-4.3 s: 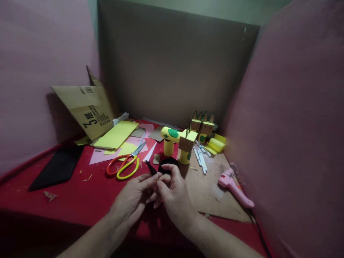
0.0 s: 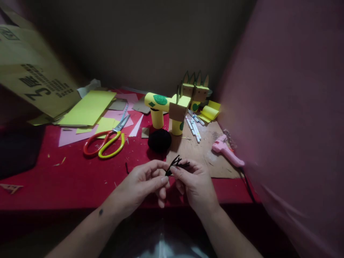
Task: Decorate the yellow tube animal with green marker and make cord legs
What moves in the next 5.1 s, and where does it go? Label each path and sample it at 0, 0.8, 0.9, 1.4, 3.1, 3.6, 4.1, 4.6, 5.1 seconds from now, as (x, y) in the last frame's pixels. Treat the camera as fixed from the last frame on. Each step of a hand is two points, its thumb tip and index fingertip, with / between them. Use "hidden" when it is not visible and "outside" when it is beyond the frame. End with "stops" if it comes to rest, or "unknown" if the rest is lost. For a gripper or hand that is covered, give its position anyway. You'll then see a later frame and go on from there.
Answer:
bundle of black yarn strands: (173, 166) (145, 164) (144, 163) (162, 159) (154, 165) (155, 165) (148, 160) (146, 165) (147, 151)
thin wooden skewer: hidden hidden hidden hidden hidden hidden (226, 235) (154, 180) (150, 176)
left hand: (173, 177)/(171, 170) (142, 169)/(138, 170) (143, 167)/(137, 169) (159, 164)/(153, 166) (148, 166)/(145, 172) (151, 167)/(146, 172) (150, 160)/(144, 154) (149, 156)/(151, 159) (147, 157)/(148, 162)

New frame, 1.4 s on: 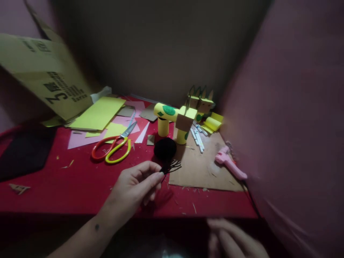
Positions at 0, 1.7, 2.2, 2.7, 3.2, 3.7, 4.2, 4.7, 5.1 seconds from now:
bundle of black yarn strands: (169, 168) (159, 174) (160, 174) (156, 169) (155, 173) (157, 160) (160, 171) (164, 166) (170, 156)
thin wooden skewer: hidden hidden hidden (232, 251) (163, 189) (159, 184) (159, 184) (161, 193) (139, 174)
left hand: (166, 173)/(160, 174) (155, 175)/(149, 180) (158, 175)/(150, 180) (158, 169)/(151, 162) (159, 165)/(160, 168) (157, 165)/(157, 170) (157, 167)/(158, 174) (163, 173)/(163, 182) (142, 158)/(141, 159)

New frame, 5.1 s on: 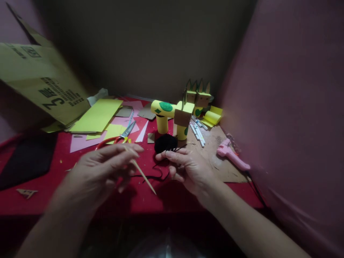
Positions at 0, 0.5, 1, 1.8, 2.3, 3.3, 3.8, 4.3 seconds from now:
bundle of black yarn strands: (170, 151) (162, 143) (161, 146) (161, 147) (161, 148) (164, 146) stops
thin wooden skewer: (140, 171) (134, 124) (139, 131) (139, 134) (141, 135) (148, 164) (147, 150) (123, 135)
left hand: (141, 154)/(141, 156) (141, 122)/(145, 122) (144, 131)/(150, 137) (145, 136)/(151, 137) (148, 138)/(155, 138) (152, 158)/(161, 149) (146, 150)/(156, 148) (135, 141)/(143, 138)
right hand: (161, 154)/(163, 156) (153, 149)/(162, 152) (153, 151)/(162, 154) (155, 150)/(158, 155) (156, 150)/(159, 155) (160, 148)/(164, 153) (160, 151)/(166, 157) (161, 153)/(164, 155)

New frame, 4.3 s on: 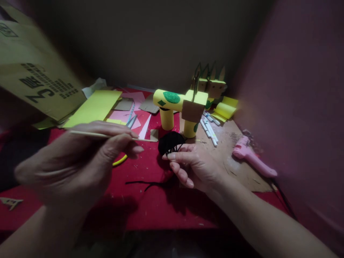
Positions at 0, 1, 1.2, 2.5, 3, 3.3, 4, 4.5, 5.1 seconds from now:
thin wooden skewer: (111, 136) (135, 150) (144, 152) hidden (146, 150) (136, 143) (149, 154) (148, 156) (151, 158)
left hand: (131, 144)/(141, 140) (144, 151)/(156, 147) (151, 153)/(161, 154) unknown
right hand: (166, 157)/(170, 158) (169, 159)/(166, 158) (168, 160)/(168, 161) (169, 160)/(174, 161) (169, 161)/(169, 162) stops

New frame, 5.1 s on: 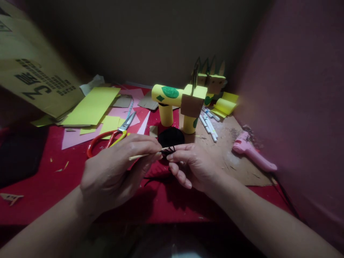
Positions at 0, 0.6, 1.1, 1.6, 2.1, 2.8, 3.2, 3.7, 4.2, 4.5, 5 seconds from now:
bundle of black yarn strands: (168, 151) (166, 153) (164, 159) (167, 172) (162, 162) (164, 156) (169, 144) (170, 145) (167, 150) (166, 158) (155, 160)
thin wooden skewer: (149, 153) (148, 149) (151, 150) (106, 138) (131, 143) (109, 137) (133, 148) (136, 149) (136, 162) (142, 174) (133, 181)
left hand: (149, 157)/(163, 154) (149, 150)/(159, 147) (156, 151)/(158, 151) (126, 121)/(129, 135) (154, 145)/(156, 139) (137, 124)/(138, 130) (162, 154)/(159, 141) (153, 143)/(156, 148) (162, 161)/(172, 135) (162, 162)/(173, 162) (144, 158)/(151, 160)
right hand: (169, 159)/(164, 159) (167, 161)/(163, 160) (168, 165)/(156, 161) (171, 169)/(160, 169) (173, 163)/(156, 158) (173, 157)/(159, 152) (175, 153)/(160, 139) (174, 156)/(158, 138) (169, 157)/(158, 141) (162, 166)/(151, 143) (154, 162)/(157, 157)

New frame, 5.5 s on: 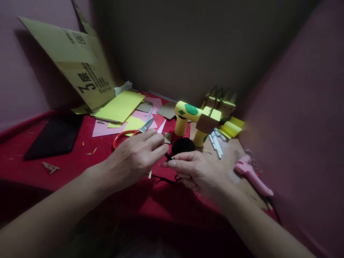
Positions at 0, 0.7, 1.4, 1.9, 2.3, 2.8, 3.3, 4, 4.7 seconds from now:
bundle of black yarn strands: (169, 158) (183, 121) (187, 128) (193, 130) (188, 135) (186, 140) (187, 142) (185, 142) (184, 144)
thin wooden skewer: (152, 166) (156, 142) (164, 149) (147, 108) (159, 124) (167, 129) (168, 132) (176, 167) (158, 129)
left hand: (164, 151)/(164, 155) (181, 149)/(181, 155) (180, 148)/(184, 157) (168, 111)/(171, 112) (177, 127)/(185, 133) (180, 132)/(185, 140) (181, 134)/(184, 145) (180, 158)/(187, 161) (173, 131)/(176, 139)
right hand: (164, 162)/(171, 169) (178, 125)/(170, 129) (186, 133)/(182, 140) (193, 134)/(188, 141) (186, 137)/(181, 144) (185, 142)/(180, 148) (184, 142)/(183, 150) (184, 142)/(193, 155) (186, 143)/(181, 150)

